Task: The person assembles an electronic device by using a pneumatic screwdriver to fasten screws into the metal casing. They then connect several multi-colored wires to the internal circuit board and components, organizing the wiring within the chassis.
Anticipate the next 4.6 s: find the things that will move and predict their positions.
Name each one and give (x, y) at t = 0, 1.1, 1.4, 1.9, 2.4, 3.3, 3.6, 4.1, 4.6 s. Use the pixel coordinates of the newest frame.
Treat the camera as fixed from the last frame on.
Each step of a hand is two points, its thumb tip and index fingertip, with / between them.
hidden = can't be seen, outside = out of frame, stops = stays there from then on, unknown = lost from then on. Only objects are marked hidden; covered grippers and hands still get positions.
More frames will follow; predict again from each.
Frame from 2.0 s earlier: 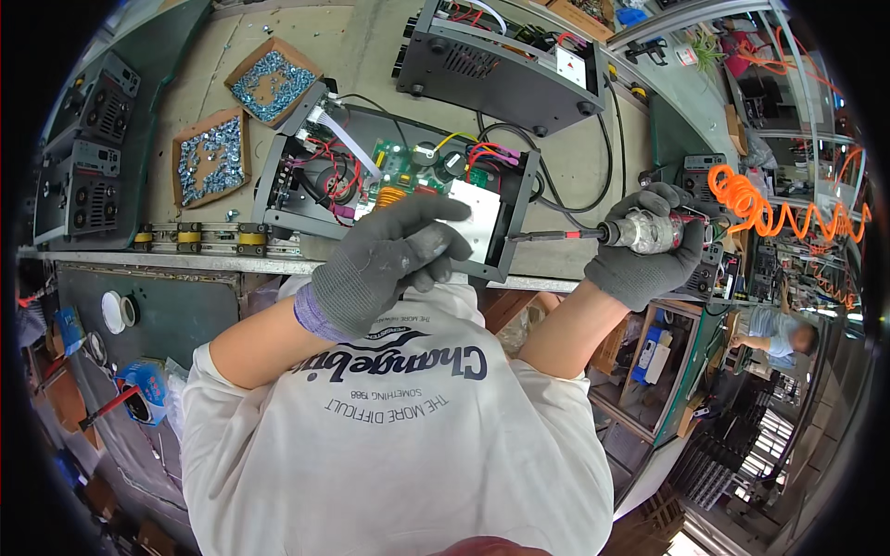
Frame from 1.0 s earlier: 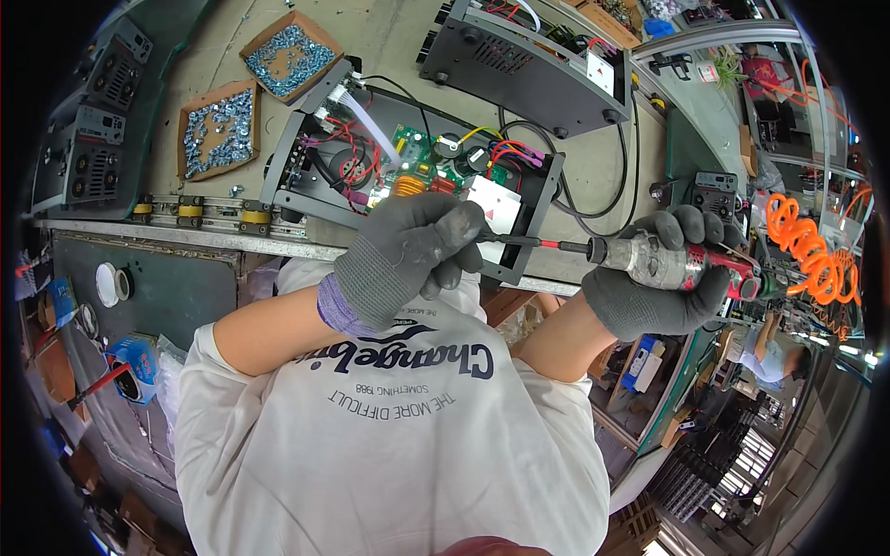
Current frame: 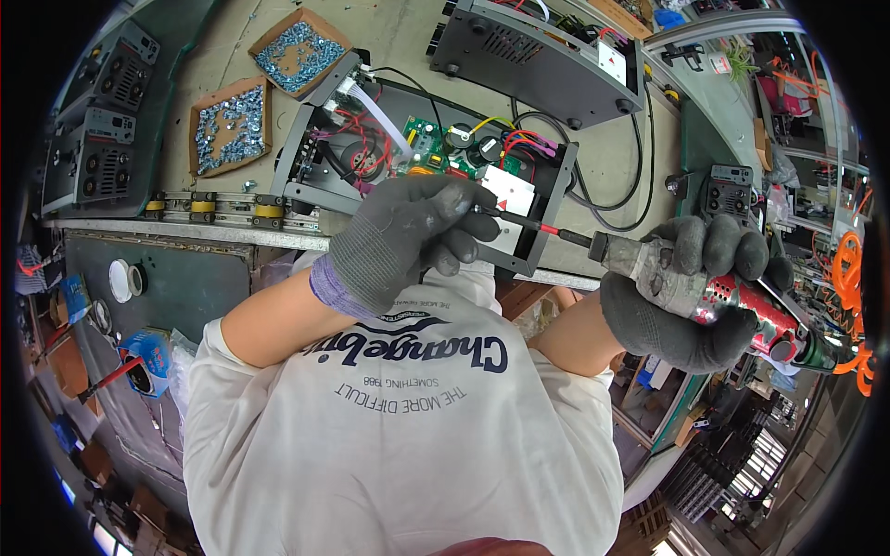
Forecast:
red and grey pneumatic screwdriver: (686, 286) (683, 251) (677, 240) (669, 231) (668, 235) (665, 242) (642, 246) (545, 254) (517, 238)
left hand: (465, 181)/(482, 207) (397, 215)/(352, 211) (403, 239)/(385, 222) (391, 266)/(346, 231) (344, 263)/(313, 221) (365, 192)/(353, 191) (370, 186)/(344, 188) (386, 177)/(358, 174) (390, 183)/(362, 173)
right hand: (752, 345)/(793, 277) (751, 281)/(761, 229) (743, 257)/(746, 210) (735, 243)/(726, 196) (728, 245)/(726, 208) (732, 258)/(739, 210) (717, 286)/(761, 192) (572, 284)/(682, 165) (500, 249)/(588, 126)

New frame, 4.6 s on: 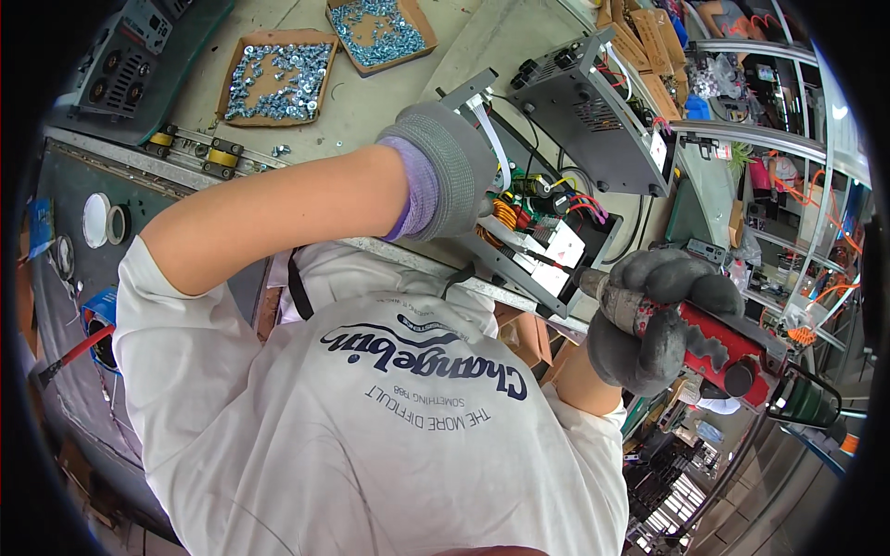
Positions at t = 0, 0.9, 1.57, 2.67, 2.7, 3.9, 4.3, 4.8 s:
red and grey pneumatic screwdriver: (665, 322) (724, 350) (703, 295) (693, 282) (694, 284) (666, 346) (664, 339) (670, 319)
left hand: (474, 207)/(441, 185) (545, 171)/(562, 188) (563, 138)/(558, 180) (598, 158)/(594, 192) (598, 156)/(595, 188) (554, 158)/(552, 170) (566, 156)/(557, 179) (563, 153)/(559, 165)
right hand: (654, 326)/(718, 278) (750, 381)/(793, 342) (734, 336)/(770, 305) (728, 322)/(753, 290) (728, 324)/(753, 292) (674, 391)/(735, 339) (657, 364)/(699, 325) (668, 344)/(707, 294)

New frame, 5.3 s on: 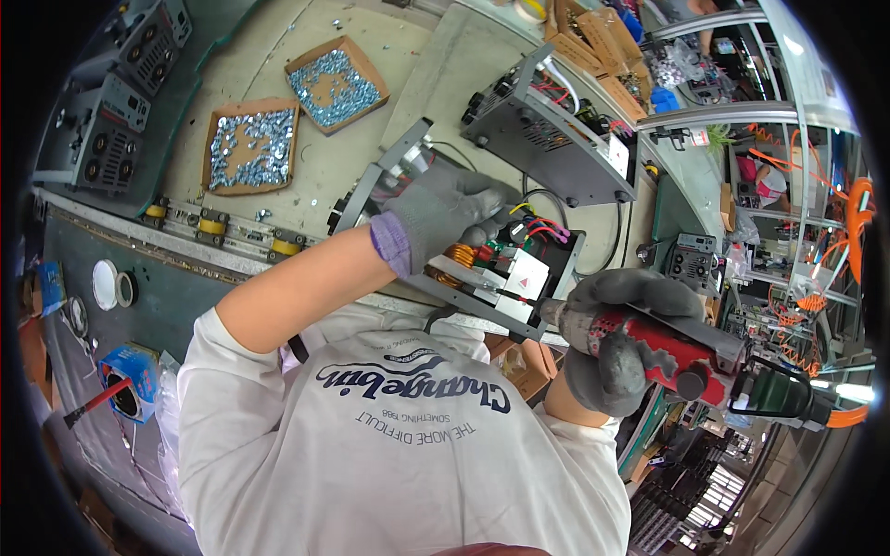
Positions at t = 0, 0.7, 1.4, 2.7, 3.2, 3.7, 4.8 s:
red and grey pneumatic screwdriver: (619, 334) (674, 273) (681, 256) (697, 150) (692, 137) (691, 127) (719, 154)
left hand: (499, 198)/(512, 203) (492, 176)/(487, 211) (493, 154)/(510, 194) (582, 136)/(549, 127) (582, 138)/(549, 129) (579, 111)/(564, 106) (597, 93)/(585, 114)
right hand: (610, 360)/(667, 284) (719, 303)/(756, 258) (728, 280)/(750, 240) (706, 140)/(711, 122) (696, 122)/(684, 114) (696, 113)/(698, 95) (749, 156)/(755, 137)

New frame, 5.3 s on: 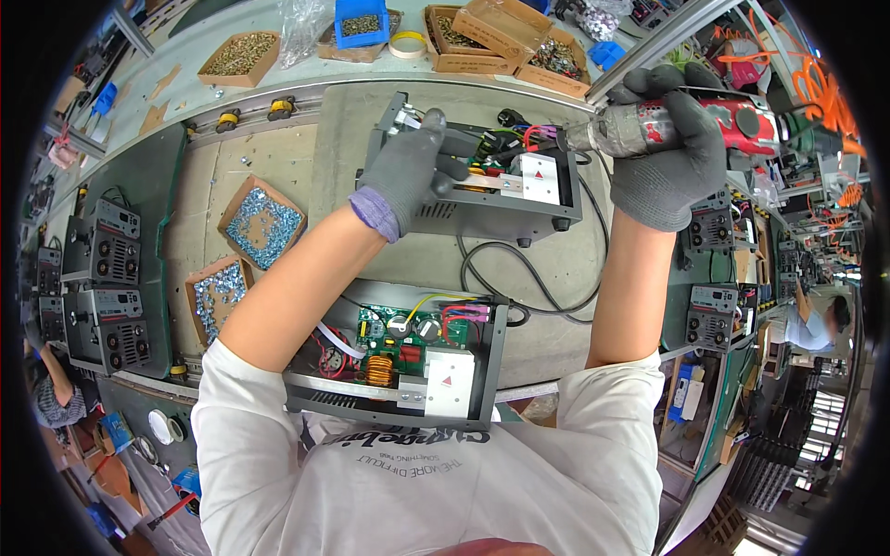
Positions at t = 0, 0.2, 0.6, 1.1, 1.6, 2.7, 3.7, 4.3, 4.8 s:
red and grey pneumatic screwdriver: (645, 128) (639, 138) (631, 142) (614, 140) (591, 115) (592, 107) (548, 277) (463, 442) (453, 366)
open grey device chassis with circuit board: (389, 354) (389, 354) (389, 354) (389, 354) (389, 354) (389, 354) (389, 354) (389, 354) (370, 353)
flat silver metal strip: (476, 181) (472, 181) (470, 180) (467, 180) (467, 180) (451, 181) (381, 233) hidden hidden
left hand: (446, 121)/(459, 157) (454, 143)/(451, 161) (460, 142)/(464, 158) (461, 143)/(466, 153) (463, 141)/(466, 154) (458, 140)/(459, 151) (298, 191)/(301, 163) (410, 424)/(415, 398) (333, 433)/(253, 331)
right hand: (676, 102)/(675, 73) (649, 106)/(662, 77) (634, 116)/(648, 79) (615, 116)/(624, 80) (592, 88)/(581, 73) (588, 82)/(587, 57) (613, 279)/(617, 162) (444, 482)/(435, 413) (466, 427)/(475, 359)

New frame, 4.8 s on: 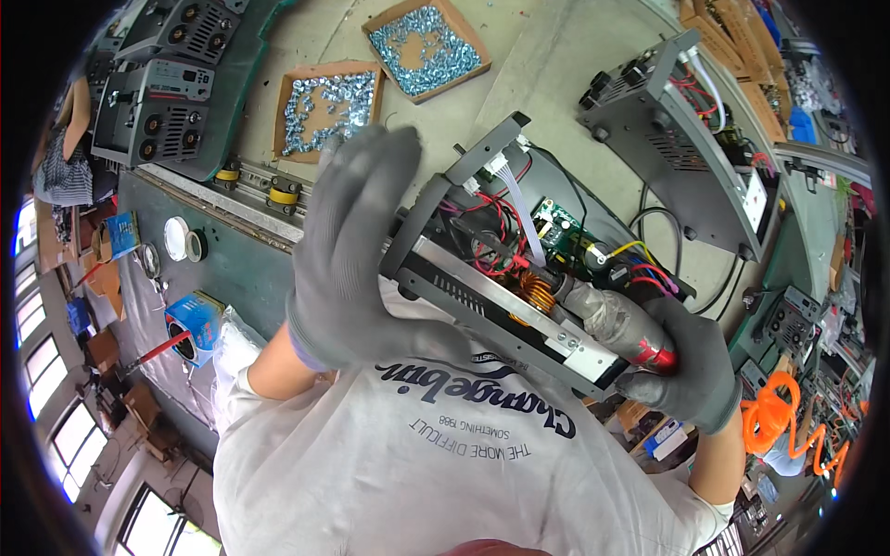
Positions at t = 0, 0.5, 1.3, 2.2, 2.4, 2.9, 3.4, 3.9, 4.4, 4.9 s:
red and grey pneumatic screwdriver: (622, 327) (603, 329) (583, 337) (580, 340) (588, 338) (589, 337) (599, 338) (628, 379) (704, 334) (758, 195)
open grey device chassis with circuit board: (542, 264) (526, 266) (523, 267) (523, 270) (523, 265) (521, 269) (525, 253) (549, 268) stops
left hand: (470, 355)/(429, 164) (449, 323)/(437, 199) (454, 301)/(435, 198) (452, 313)/(426, 199) (437, 317)/(418, 234) (413, 280)/(429, 276) (408, 278)/(385, 226) (418, 328)/(432, 306) (560, 106)/(525, 2) (613, 132)/(635, 33)
right hand: (608, 402)/(639, 329) (590, 387)/(629, 310) (582, 379)/(604, 293) (591, 378)/(605, 297) (600, 378)/(608, 293) (595, 377)/(611, 297) (602, 375)/(614, 292) (610, 416)/(644, 349) (687, 364)/(725, 304) (760, 234)/(775, 185)

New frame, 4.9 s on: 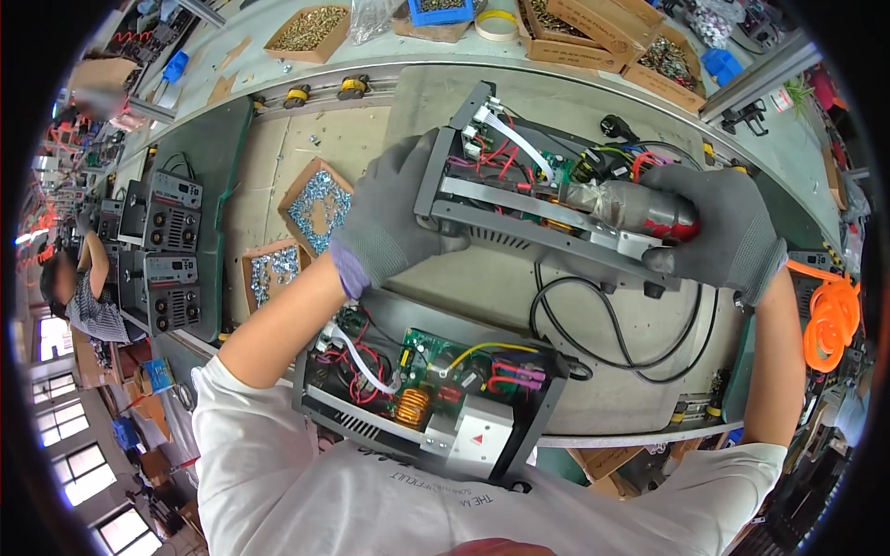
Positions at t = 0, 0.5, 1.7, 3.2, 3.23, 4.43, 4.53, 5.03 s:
red and grey pneumatic screwdriver: (642, 210) (619, 192) (630, 193) (587, 475) (587, 476) (565, 495) (569, 494) (621, 519)
open grey device chassis with circuit board: (424, 386) (424, 386) (424, 386) (424, 386) (424, 386) (659, 455) (680, 434) (742, 408)
open grey device chassis with circuit board: (556, 195) (547, 193) (548, 193) (495, 285) (495, 285) (745, 372) (757, 353) (789, 332)
flat silver metal strip: (367, 417) (367, 417) (367, 417) (367, 417) (367, 417) (627, 484) (649, 458) (748, 436)
flat silver metal strip: (521, 203) (521, 203) (521, 203) hidden hidden (743, 306) (756, 289) hidden
grey-green conveyor pallet board: (494, 289) (494, 289) (494, 289) (434, 318) (434, 316) (686, 382) (699, 361) (734, 346)
left hand: (460, 237)/(436, 130) (468, 235)/(439, 131) (459, 220)/(456, 147) (341, 405)/(304, 336) (336, 405)/(301, 332) (523, 451)/(551, 407) (542, 433)/(561, 396) (613, 425)/(619, 409)
right hand: (666, 252)/(659, 184) (642, 229)/(625, 169) (660, 234)/(642, 159) (584, 491)/(588, 453) (586, 494)/(586, 458) (546, 526)/(551, 487) (553, 531)/(555, 483) (598, 540)/(620, 506)

